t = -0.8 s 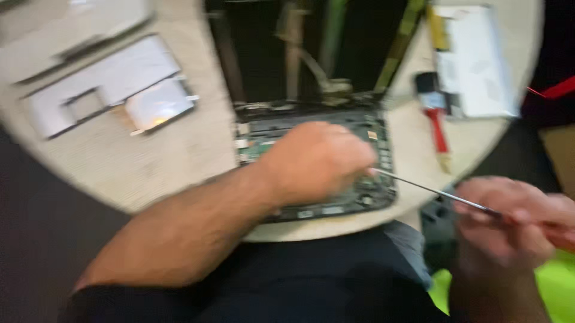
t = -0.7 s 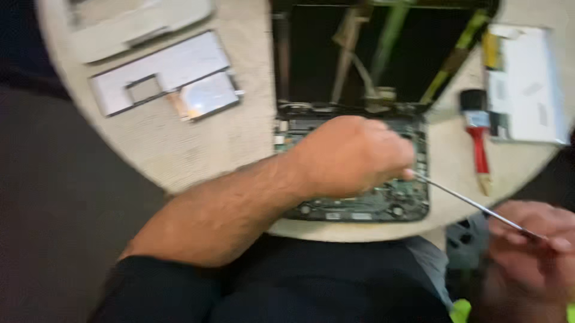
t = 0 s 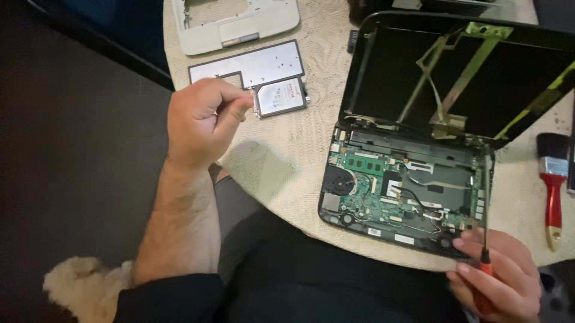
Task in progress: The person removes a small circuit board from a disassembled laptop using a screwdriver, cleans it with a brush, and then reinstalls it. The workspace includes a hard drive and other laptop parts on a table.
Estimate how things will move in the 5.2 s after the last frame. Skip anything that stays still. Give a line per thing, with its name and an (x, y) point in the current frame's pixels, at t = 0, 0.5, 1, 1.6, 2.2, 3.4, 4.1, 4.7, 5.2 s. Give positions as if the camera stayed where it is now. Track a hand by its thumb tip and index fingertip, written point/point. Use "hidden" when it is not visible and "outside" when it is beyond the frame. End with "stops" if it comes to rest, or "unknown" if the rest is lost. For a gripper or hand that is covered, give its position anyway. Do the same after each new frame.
left hand: (249, 96)/(247, 105) (252, 113)/(245, 92) (265, 120)/(229, 70) (198, 94)/(205, 82) (208, 82)/(216, 75) (211, 85)/(211, 82) (208, 80)/(207, 87) (212, 89)/(216, 93) (202, 71)/(206, 78)
right hand: (446, 272)/(460, 265) (443, 265)/(456, 259) (447, 262)/(460, 257) (448, 261)/(459, 256) (449, 261)/(460, 259) (449, 262)/(460, 256) (448, 258)/(461, 256) (448, 260)/(458, 257) (445, 262)/(457, 255)

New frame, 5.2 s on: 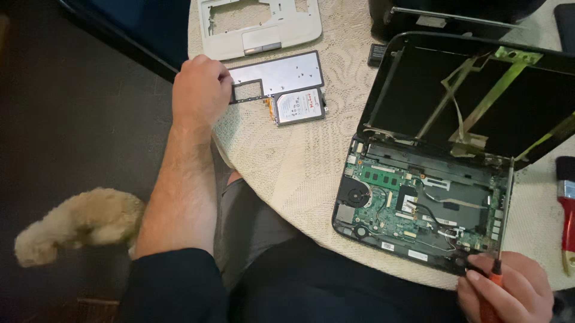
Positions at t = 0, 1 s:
left hand: (223, 76)/(226, 83) (274, 89)/(268, 91)

